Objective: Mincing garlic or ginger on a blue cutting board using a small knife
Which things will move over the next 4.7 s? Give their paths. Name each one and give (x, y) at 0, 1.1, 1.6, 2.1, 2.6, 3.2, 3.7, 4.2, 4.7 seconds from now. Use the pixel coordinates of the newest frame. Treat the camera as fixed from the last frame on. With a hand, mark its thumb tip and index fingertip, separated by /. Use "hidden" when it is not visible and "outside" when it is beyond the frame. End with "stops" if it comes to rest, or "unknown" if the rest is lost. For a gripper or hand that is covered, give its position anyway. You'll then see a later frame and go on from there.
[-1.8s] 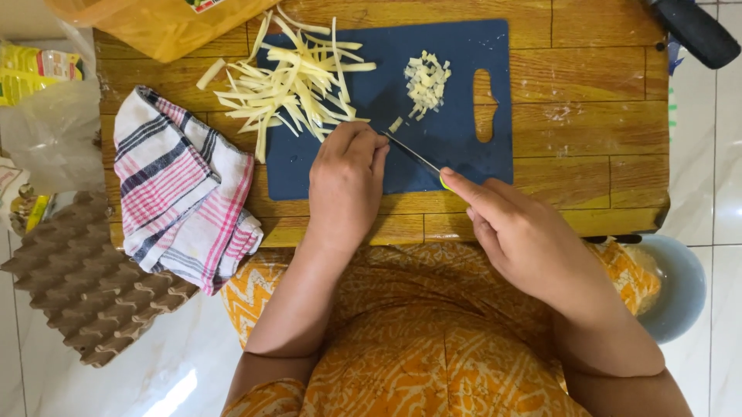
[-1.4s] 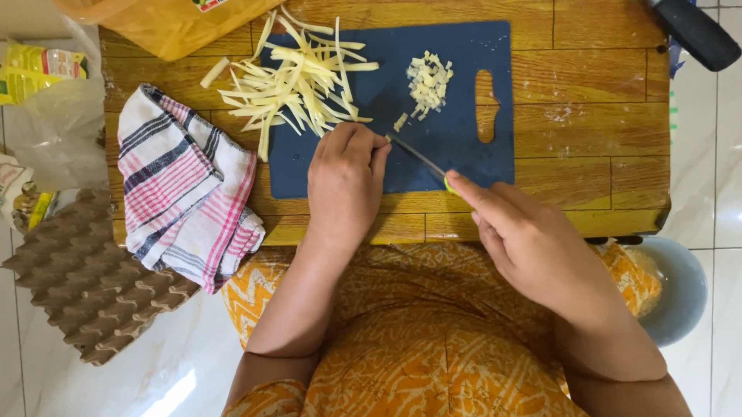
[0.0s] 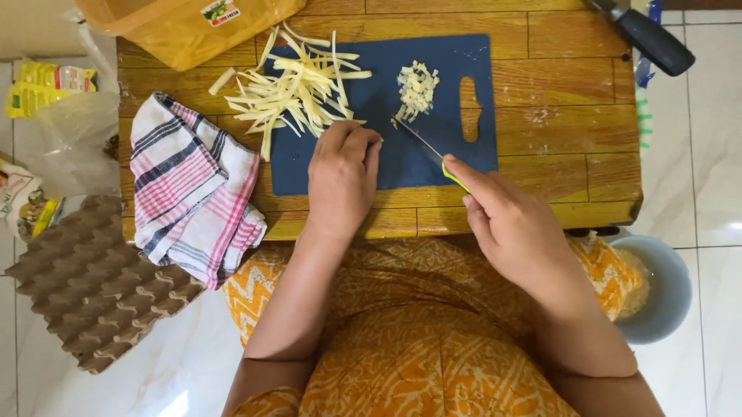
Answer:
small knife with green handle: (442, 161) (420, 170) (423, 174) (435, 158) (443, 150) (445, 149) (440, 154) (436, 158) (433, 149)
pale yellow vegetable strip: hidden hidden hidden hidden (343, 144) (387, 128) (397, 116) hidden hidden
left hand: (373, 146)/(373, 140) (372, 142)/(369, 139) (372, 143)/(369, 140) (368, 150)/(380, 128) (332, 151)/(345, 119) (376, 138)/(380, 118) (382, 139)/(390, 118) (386, 132)/(393, 124) (386, 130)/(391, 128)
right hand: (473, 202)/(449, 158) (457, 220)/(428, 170) (457, 218)/(431, 173) (464, 196)/(441, 155) (467, 188)/(453, 145) (475, 194)/(455, 153) (469, 196)/(450, 159) (466, 201)/(439, 160) (456, 193)/(434, 152)

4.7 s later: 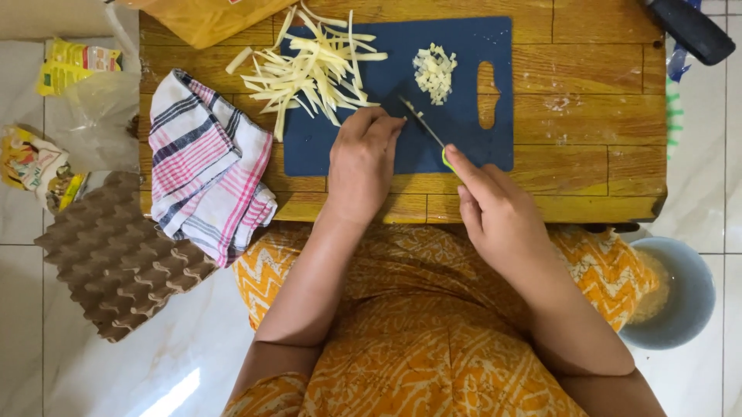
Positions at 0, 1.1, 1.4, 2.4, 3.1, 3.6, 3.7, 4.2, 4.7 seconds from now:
small knife with green handle: (441, 145) (441, 136) (448, 131) (429, 136) (430, 129) (437, 128) (437, 125) (439, 119) (439, 117)
left hand: (396, 126)/(401, 123) (395, 127)/(395, 126) (398, 126)/(397, 126) (400, 126)/(405, 116) (405, 109)/(403, 108) (399, 104)/(397, 100) (401, 105)/(401, 102) stops
right hand: (462, 189)/(442, 148) (461, 179)/(443, 137) (472, 167)/(459, 125) (456, 177)/(437, 139) (455, 169)/(437, 130) (464, 169)/(449, 128) (461, 165)/(444, 126) (464, 160)/(447, 123) (465, 157)/(447, 119)

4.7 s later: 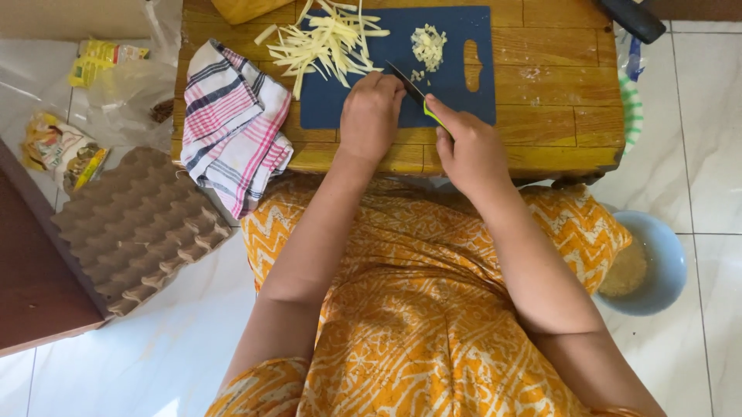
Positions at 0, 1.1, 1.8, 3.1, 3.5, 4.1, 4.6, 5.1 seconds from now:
small knife with green handle: (423, 98) (428, 93) (424, 114) (431, 127) (435, 97) (428, 103) (431, 109) (431, 111)
thin curved pale vegetable strip: hidden hidden hidden (359, 83) (403, 101) stops
left hand: (398, 94)/(397, 90) (391, 93)/(388, 94) (395, 103)/(392, 103) (365, 75)/(365, 65) (387, 117)/(397, 106) (378, 119)/(406, 101) (379, 115)/(404, 102) (384, 113)/(402, 103)
right hand: (445, 132)/(429, 99) (447, 131)/(435, 96) (444, 145)/(429, 112) (453, 151)/(436, 125) (457, 129)/(440, 100) (450, 129)/(430, 105) (454, 135)/(434, 110) (454, 138)/(433, 113)

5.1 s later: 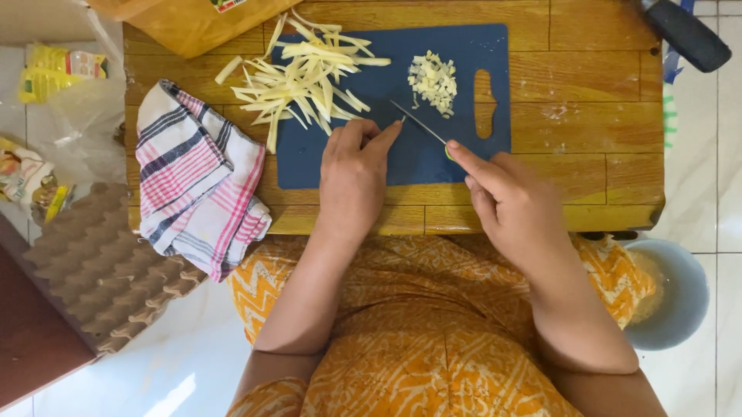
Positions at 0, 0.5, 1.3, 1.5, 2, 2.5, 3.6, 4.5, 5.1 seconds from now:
small knife with green handle: (441, 140) (437, 147) (432, 152) (427, 151) (427, 152) (430, 155) (424, 155) (432, 159) (440, 160)
thin curved pale vegetable strip: (402, 120) hidden hidden hidden hidden (390, 132) hidden (391, 135) (387, 123)
left hand: (375, 135)/(401, 123) (381, 135)/(398, 127) (387, 138)/(391, 131) (387, 138)/(390, 131) (387, 139)/(390, 133) (383, 140)/(384, 126) (387, 138)/(381, 133) (385, 136)/(381, 138) (389, 133)/(380, 139)
right hand: (470, 178)/(443, 146) (471, 184)/(441, 151) (468, 194)/(440, 160) (460, 191)/(433, 154) (458, 187)/(433, 149) (462, 190)/(432, 155) (454, 188)/(426, 155) (462, 196)/(436, 159) (464, 201)/(442, 164)

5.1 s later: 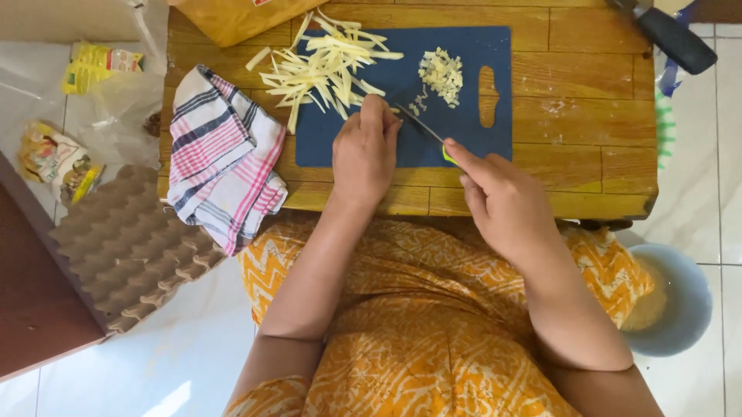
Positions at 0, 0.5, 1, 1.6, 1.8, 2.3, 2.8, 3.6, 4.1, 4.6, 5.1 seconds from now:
small knife with green handle: (441, 141) (436, 146) (453, 136) (465, 124) (461, 125) (433, 127) (434, 129) (439, 133) (440, 130) (445, 120) (425, 131)
pale yellow vegetable strip: hidden hidden (391, 96) (397, 101) (399, 109) (410, 99) hidden hidden hidden hidden hidden
left hand: (397, 121)/(389, 123) (397, 116)/(389, 123) (373, 112)/(389, 88) (389, 109)/(394, 97) (389, 109)/(395, 102) (404, 114)/(409, 110) (402, 116)/(409, 112) (404, 115)/(406, 114) (405, 119)/(403, 119) (396, 118)/(403, 111) (397, 125)/(402, 118)
right hand: (463, 179)/(443, 144) (467, 185)/(439, 149) (479, 160)/(457, 129) (487, 159)/(471, 125) (485, 163)/(468, 128) (464, 171)/(439, 137) (462, 171)/(442, 136) (464, 172)/(444, 136) (465, 169)/(447, 130) (468, 159)/(451, 121) (451, 170)/(429, 132)

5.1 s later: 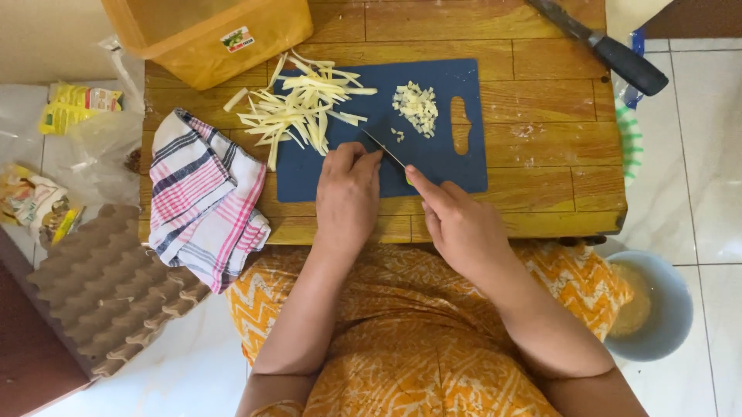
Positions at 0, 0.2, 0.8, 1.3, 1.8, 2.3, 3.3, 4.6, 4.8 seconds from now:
small knife with green handle: (402, 166) (425, 159) (426, 162) (426, 168) (425, 171) (432, 171) (421, 183) stops
left hand: (375, 160)/(379, 153) (364, 166)/(378, 149) (371, 150)/(389, 138) (377, 146)/(387, 140) (383, 149)/(382, 145) (380, 152)/(385, 145) (378, 153)/(385, 151) (379, 158)/(379, 160) (381, 158)/(379, 158)
right hand: (431, 201)/(407, 167) (450, 193)/(428, 155) (455, 200)/(431, 166) (456, 207)/(430, 171) (462, 211)/(432, 174) (455, 215)/(434, 177) (452, 224)/(424, 183) (448, 227)/(429, 190) (442, 226)/(425, 187)

